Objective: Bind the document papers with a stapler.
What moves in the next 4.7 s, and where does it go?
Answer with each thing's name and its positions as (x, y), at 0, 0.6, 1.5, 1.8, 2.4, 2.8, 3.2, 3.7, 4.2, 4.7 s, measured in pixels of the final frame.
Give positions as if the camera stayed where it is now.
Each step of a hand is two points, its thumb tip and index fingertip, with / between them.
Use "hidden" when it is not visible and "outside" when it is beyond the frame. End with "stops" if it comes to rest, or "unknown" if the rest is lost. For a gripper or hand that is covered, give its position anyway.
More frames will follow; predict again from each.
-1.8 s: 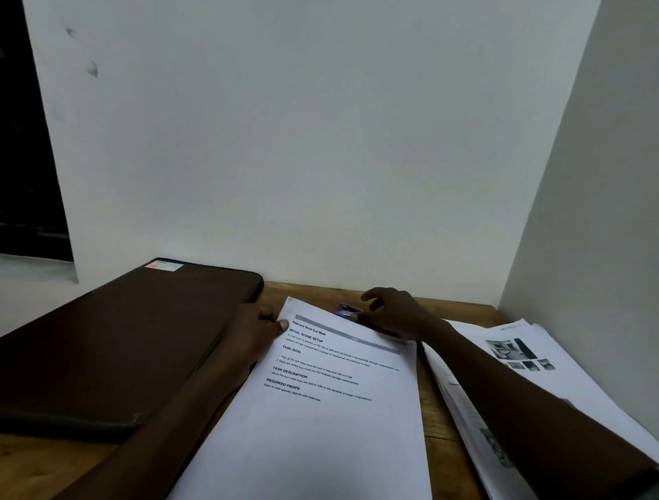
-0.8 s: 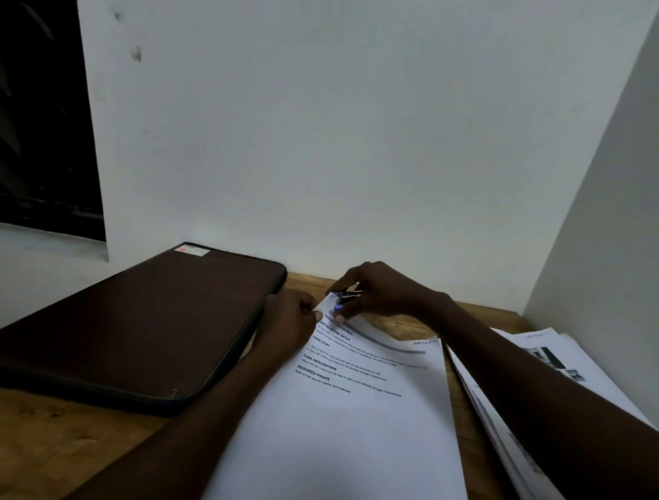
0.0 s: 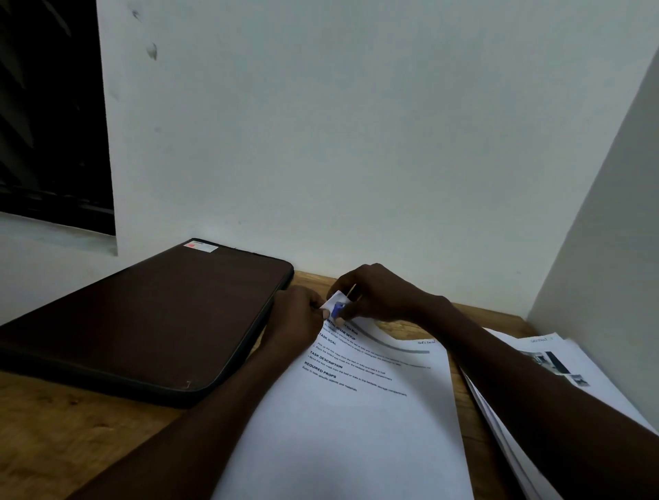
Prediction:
small blue stapler: (341, 308) (338, 310) (344, 304) (334, 312) (342, 319) (361, 312) (353, 305) (356, 292) (376, 308) hidden
left hand: (325, 309)/(324, 321) (340, 322)/(327, 318) (349, 299)/(330, 310) (331, 317)/(322, 312) (330, 319)/(320, 293) (338, 305)/(339, 305) (333, 298)/(336, 291) (327, 297)/(332, 289) (321, 298)/(326, 292) (324, 302)/(327, 298)
right hand: (339, 315)/(329, 301) (338, 310)/(330, 301) (347, 304)/(335, 300) (331, 309)/(327, 297) (339, 327)/(329, 282) (358, 325)/(349, 280) (349, 321)/(341, 275) (353, 307)/(349, 266) (372, 309)/(368, 284) (343, 286)/(342, 301)

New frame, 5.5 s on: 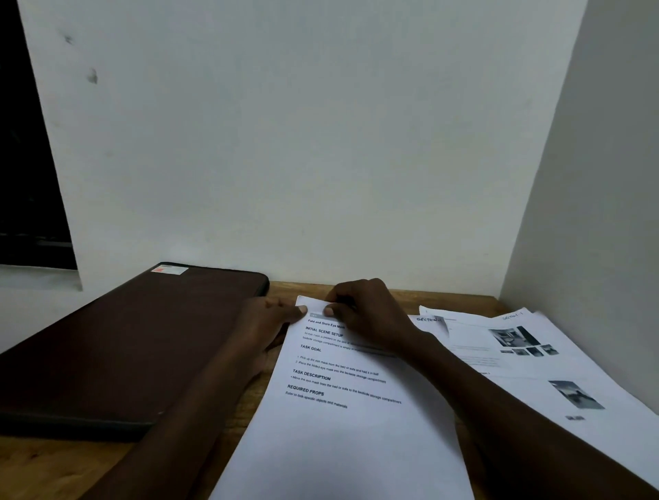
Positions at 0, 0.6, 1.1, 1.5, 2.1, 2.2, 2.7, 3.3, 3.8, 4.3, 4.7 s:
printed document sheets: (350, 407) (350, 407) (354, 404) (351, 410) (349, 408) (348, 409) (348, 399) (566, 368) (562, 401) (537, 382) (537, 382)
left hand: (305, 312)/(304, 320) (306, 312)/(306, 305) (308, 308)/(310, 300) (302, 316)/(302, 305) (309, 306)/(309, 313) (307, 307)/(309, 306) (307, 296)/(303, 275) (483, 341)/(487, 318) (472, 346)/(430, 316) (443, 335)/(412, 310) (342, 305)/(329, 296)
right hand: (326, 306)/(325, 307) (329, 306)/(327, 308) (334, 302)/(330, 302) (325, 305)/(324, 307) (330, 302)/(325, 303) (331, 303)/(326, 303) (326, 289)/(324, 287) (525, 247)/(523, 233) (565, 338)/(557, 339) (549, 353)/(544, 352) (425, 328)/(421, 319)

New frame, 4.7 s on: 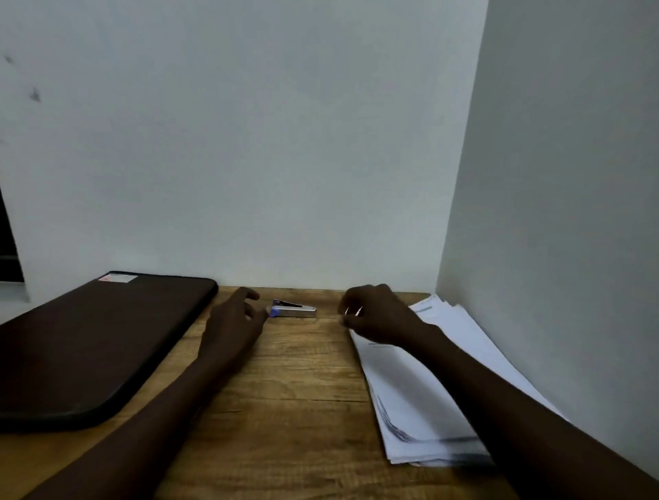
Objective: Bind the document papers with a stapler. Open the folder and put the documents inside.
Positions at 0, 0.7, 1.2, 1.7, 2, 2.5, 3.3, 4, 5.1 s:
small blue stapler: (292, 309) (296, 300) (334, 296) (340, 296) stops
brown and black zip folder: (88, 340) (88, 340) (88, 340) (88, 340) (88, 340) (98, 345) (166, 360) (209, 311) (230, 332)
left hand: (269, 304)/(260, 296) (264, 295)/(263, 291) (259, 297)/(261, 294) (215, 278)/(217, 270) (116, 288)/(113, 273) (50, 321)/(25, 313) (118, 340)/(86, 323) (135, 260)/(115, 259) (148, 312)/(164, 309)
right hand: (342, 320)/(340, 313) (294, 305)/(306, 297) (334, 293)/(346, 278) (274, 263)/(299, 244) (184, 305)/(220, 279) (140, 318)/(185, 292) (218, 324)/(244, 314) (262, 268)/(312, 254) (305, 319)/(288, 317)

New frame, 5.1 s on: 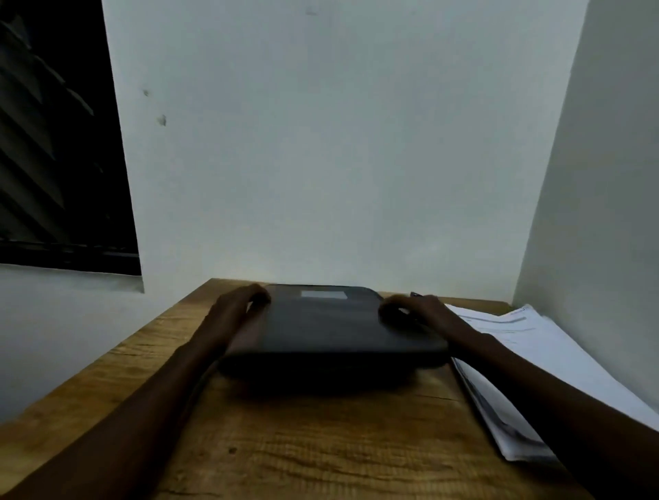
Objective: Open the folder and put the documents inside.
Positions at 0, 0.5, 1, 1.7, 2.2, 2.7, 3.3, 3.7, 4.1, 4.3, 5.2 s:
brown and black zip folder: (329, 328) (328, 360) (334, 368) (307, 381) (309, 375) (314, 370) (324, 372) (325, 372) (332, 371) (328, 370) (328, 362)
left hand: (264, 305)/(277, 303) (259, 319)/(270, 314) (304, 304)/(298, 295) (284, 296)/(286, 297) (290, 296)/(289, 298) stops
right hand: (399, 320)/(383, 317) (391, 329)/(375, 327) (335, 302)/(327, 299) (267, 284)/(271, 291) (287, 283)/(290, 288) (311, 281)/(317, 286) (350, 280)/(359, 285) (367, 284)/(376, 289) (382, 301)/(382, 305) (384, 305)/(380, 305) (419, 354)/(410, 352)

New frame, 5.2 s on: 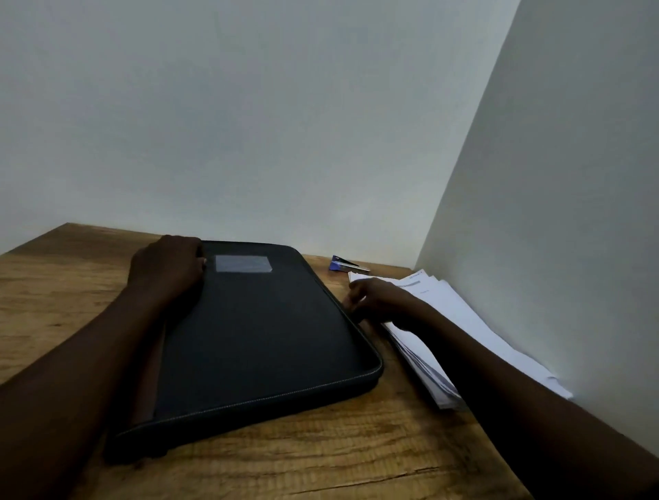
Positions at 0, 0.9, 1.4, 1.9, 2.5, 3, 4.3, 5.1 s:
brown and black zip folder: (252, 330) (258, 329) (257, 327) (263, 323) (260, 328) (258, 352) (266, 327) (132, 346)
left hand: (205, 253)/(197, 256) (230, 281)/(214, 285) (235, 272)/(225, 276) (223, 274)/(221, 277) (217, 276)/(211, 286) (242, 287)/(233, 294) (274, 178)/(249, 181) outside
right hand: (353, 317)/(344, 316) (360, 389)/(369, 396) (280, 395)/(280, 402) (125, 442)/(128, 445) (100, 467)/(105, 474) (325, 311)/(342, 281) (338, 194)/(333, 210) (116, 233)/(137, 214)

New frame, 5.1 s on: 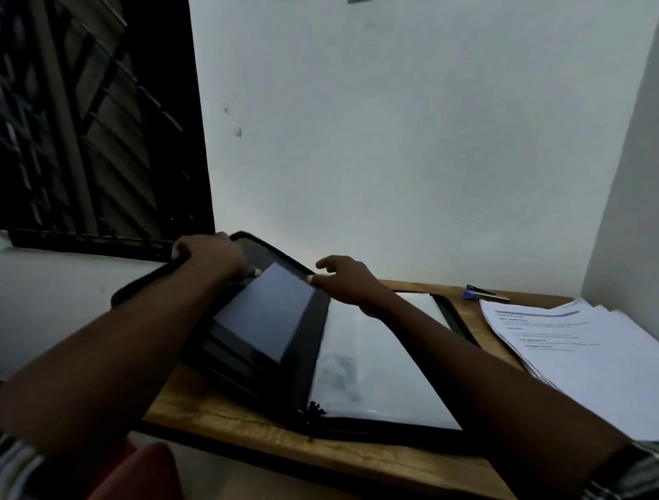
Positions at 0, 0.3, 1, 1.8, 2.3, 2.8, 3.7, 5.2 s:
printed document sheets: (582, 363) (582, 363) (582, 363) (582, 363) (582, 363) (623, 362) (559, 306) (501, 253)
brown and black zip folder: (314, 345) (314, 356) (316, 362) (343, 343) stops
left hand: (261, 270)/(228, 248) (250, 300)/(216, 285) (311, 284)/(292, 283) (470, 301)/(464, 295) (491, 303)/(487, 307) (517, 309)/(496, 292) (473, 280)/(474, 274) (395, 298)/(389, 289)
right hand: (307, 274)/(315, 263) (317, 302)/(324, 291) (363, 309)/(370, 298) (498, 245)/(500, 239) (560, 302)/(551, 290) (556, 304)/(551, 296) (542, 288)/(535, 291) (484, 284)/(480, 285)

